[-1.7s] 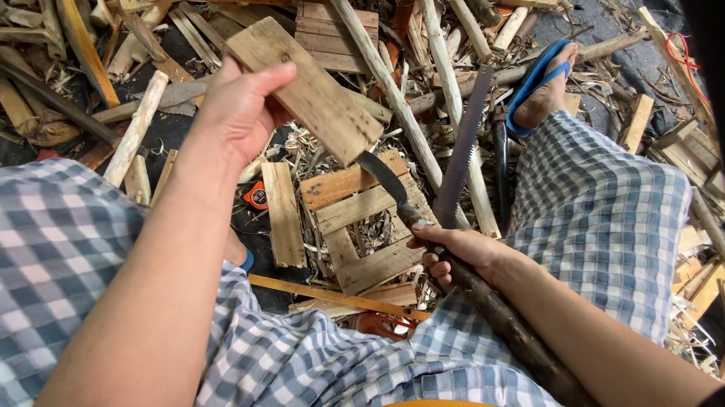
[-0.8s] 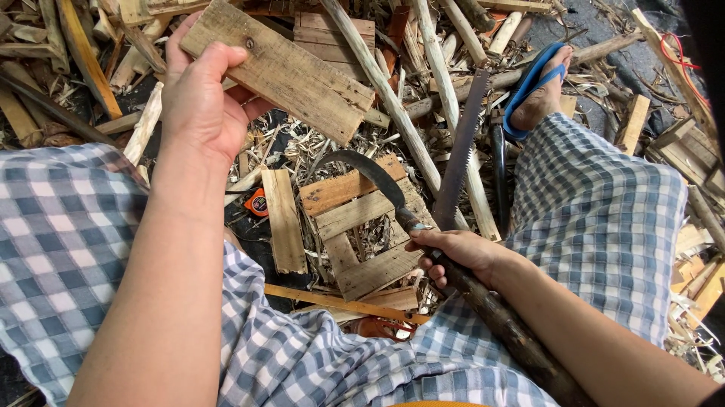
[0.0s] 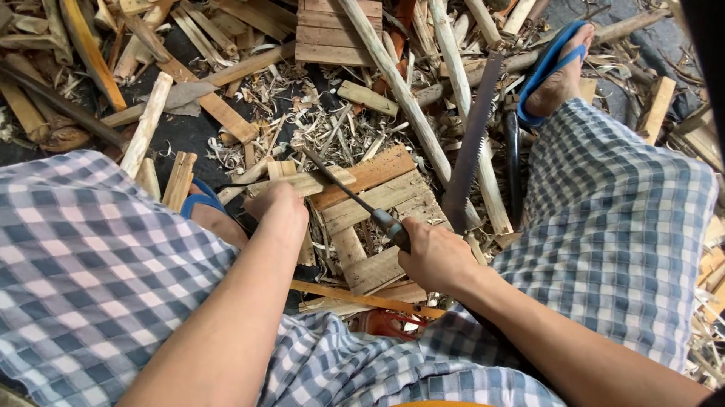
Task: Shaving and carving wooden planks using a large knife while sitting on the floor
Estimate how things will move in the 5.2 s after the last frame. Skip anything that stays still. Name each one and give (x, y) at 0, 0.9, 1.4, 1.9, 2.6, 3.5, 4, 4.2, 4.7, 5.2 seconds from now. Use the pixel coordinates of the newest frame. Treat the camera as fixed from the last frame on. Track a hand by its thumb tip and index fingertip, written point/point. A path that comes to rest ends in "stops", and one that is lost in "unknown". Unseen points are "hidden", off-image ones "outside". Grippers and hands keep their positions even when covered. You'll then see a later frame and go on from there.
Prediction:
short wooden plank with a dark knot: (304, 183) (299, 182) (321, 125) (312, 149) (342, 142) (365, 140) (385, 154) (380, 157) (377, 214) (373, 205)
curved knife with a long wooden handle: (431, 262) (442, 254) (467, 260) (467, 269) stops
longer pale plank with a jagged end: (297, 215) (297, 215) (297, 215) (297, 215) (297, 215) (297, 215) (297, 215) (297, 215) (297, 215) (283, 166)
left hand: (273, 184)/(257, 195) (275, 186)/(248, 191) (267, 136)/(271, 138) (262, 95)/(285, 112) (276, 64)/(327, 74) (309, 82)/(314, 85) (373, 155)/(365, 155) (375, 149)/(367, 153) (258, 192)/(258, 198) (275, 216)/(261, 219)
right hand: (400, 257)/(407, 235) (409, 245)/(415, 226) (427, 223)/(404, 219) (422, 189)/(422, 177) (382, 192)/(373, 193) (404, 185)/(408, 189) (412, 189)/(434, 193) (406, 194)/(413, 194) (414, 203)/(415, 204) (407, 201)/(406, 204)

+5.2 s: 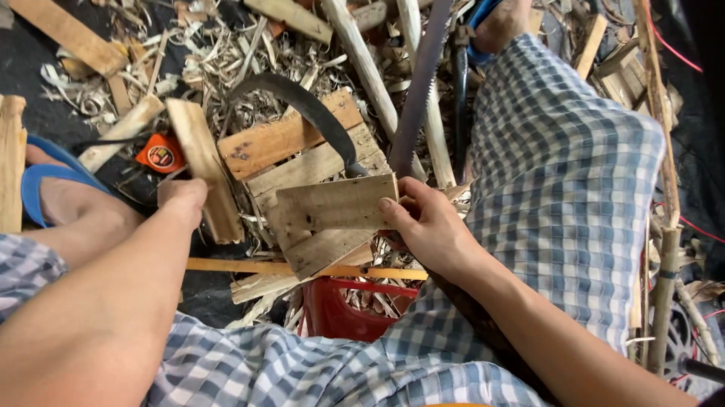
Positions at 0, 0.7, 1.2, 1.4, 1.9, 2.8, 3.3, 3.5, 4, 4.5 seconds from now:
short wooden plank with a dark knot: (338, 205) (351, 216) (365, 218) (364, 217) (370, 176) (433, 171) hidden hidden hidden hidden
longer pale plank with a jagged end: (205, 170) hidden hidden hidden hidden (458, 265) (430, 211) (448, 217) (469, 210) (478, 210)
left hand: (204, 189)/(185, 192) (84, 12)/outside outside outside/(194, 13) (270, 57)/(260, 61) (376, 150)/(370, 146) (363, 159)/(360, 156) (360, 162)/(354, 146) (379, 168)/(389, 135) (404, 154)/(409, 120)
right hand: (382, 201)/(378, 201) (389, 212)/(392, 211) (401, 214)/(400, 214) (401, 211)/(401, 214) (453, 152)/(431, 160) (514, 110)/(482, 140) (569, 98)/(474, 104) (494, 121)/(494, 104) (486, 130)/(504, 67) (462, 145)/(452, 100)

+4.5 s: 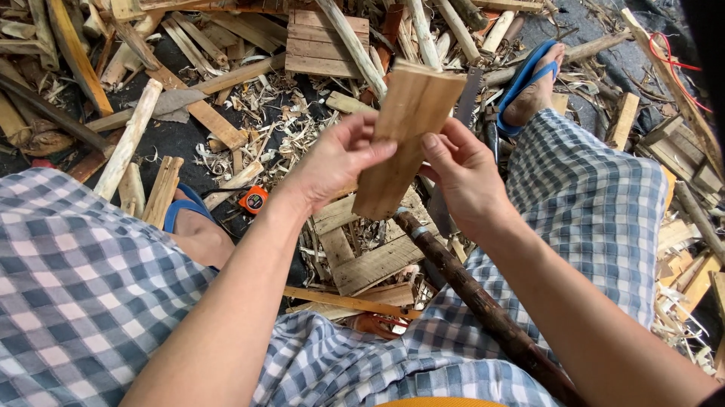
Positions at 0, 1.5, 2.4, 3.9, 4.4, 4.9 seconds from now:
short wooden plank with a dark knot: hidden (331, 118) (301, 129) (348, 119) (345, 125) (370, 172)
longer pale plank with a jagged end: (406, 141) (334, 144) (379, 186) (361, 161) (360, 165) hidden
left hand: (392, 150)/(395, 128) (210, 66)/(277, 64) (247, 79)/(244, 52) (290, 69)/(313, 46) (283, 81)/(296, 57) (372, 206)/(378, 123)
right hand: (422, 134)/(417, 110) (414, 176)/(390, 123) (352, 214)/(377, 148) (394, 195)/(411, 126) (396, 193)/(409, 125) (404, 208)/(400, 144)

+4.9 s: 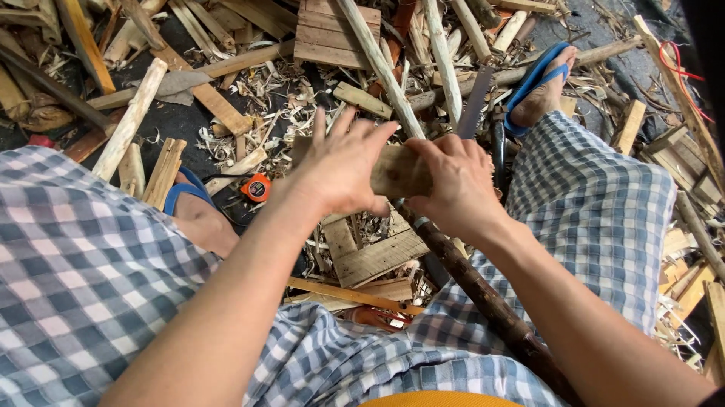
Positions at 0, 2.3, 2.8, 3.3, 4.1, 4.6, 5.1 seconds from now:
short wooden plank with a dark knot: (383, 170) (321, 192) (325, 193) (321, 190) (304, 158) stops
longer pale plank with a jagged end: hidden (369, 158) (365, 160) (356, 155) (321, 105) (319, 101) (320, 99)
pruning saw with a black handle: (469, 122) (469, 122) (469, 122) (469, 122) (462, 170) stops
left hand: (384, 204)/(394, 121) (338, 213)/(308, 183) (340, 218)/(306, 186) (333, 214)/(305, 185) (319, 167)/(277, 144) (325, 163)/(276, 145) (331, 161)/(283, 149)

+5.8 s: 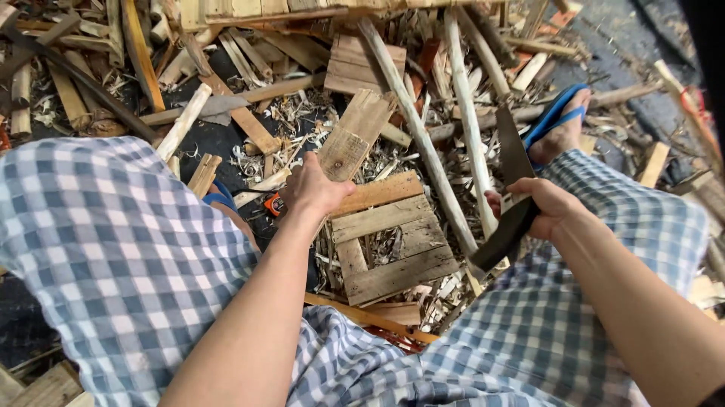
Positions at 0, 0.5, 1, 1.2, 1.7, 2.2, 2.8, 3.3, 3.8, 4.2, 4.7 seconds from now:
short wooden plank with a dark knot: (335, 162) (336, 170) (330, 190) (332, 193) (334, 195) (333, 197) (330, 205) stops
longer pale plank with a jagged end: (362, 119) (374, 142) (374, 175) (374, 173) (380, 179) (380, 179) (388, 183) stops
pruning saw with a black handle: (517, 175) (536, 103) (408, 199) (403, 211) (397, 227) (396, 225) (403, 227) (398, 227) stops
left hand: (352, 192)/(319, 170) (352, 196)/(323, 165) (338, 216)/(319, 180) (339, 217)/(320, 184) (349, 224)/(328, 181) (344, 223)/(324, 185) (268, 198)/(256, 197) (286, 216)/(280, 219) (286, 223)/(280, 219) (283, 224)/(274, 223) (285, 224)/(273, 220)
right hand: (513, 185)/(504, 193) (497, 149)/(506, 128) (422, 258)/(425, 220) (419, 268)/(417, 229) (416, 282)/(411, 252) (414, 281)/(409, 256) (422, 282)/(419, 262) (422, 285)/(415, 260) (421, 291)/(412, 257) (419, 290)/(411, 258) (420, 294)/(410, 265)

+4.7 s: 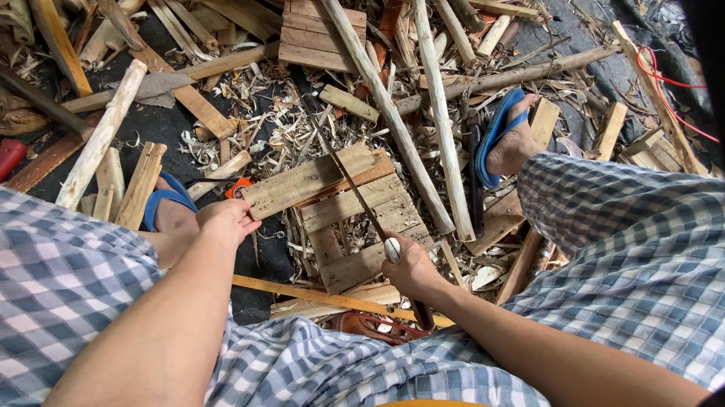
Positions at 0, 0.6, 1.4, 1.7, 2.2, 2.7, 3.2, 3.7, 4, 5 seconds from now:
short wooden plank with a dark knot: (292, 187) (295, 185) (289, 188) (287, 188) (279, 188) (279, 187) (278, 191) (276, 191) (278, 189) (281, 185)
longer pale plank with a jagged end: (353, 159) (353, 159) (353, 159) (343, 164) (341, 161) (342, 160) (341, 164) (339, 162) stops
pruning saw with a black handle: (365, 207) (365, 205) (365, 205) (359, 211) (358, 206) (370, 215) (367, 223) (369, 217) (373, 221) (357, 208)
left hand: (246, 208)/(233, 205) (245, 206)/(233, 202) (237, 187)/(217, 186) (318, 192)/(301, 159) (308, 192)/(294, 176) (308, 201)/(297, 184) (307, 203)/(296, 186) (306, 200)/(295, 188) (307, 201)/(296, 186) (312, 202)/(299, 183)
right hand: (391, 268)/(380, 241) (391, 265)/(380, 240) (387, 263)/(381, 242) (381, 267)/(375, 244) (387, 265)/(377, 240) (405, 270)/(392, 243) (398, 271)/(387, 245) (403, 266)/(391, 238) (408, 272)/(398, 246) (388, 262)/(376, 233)

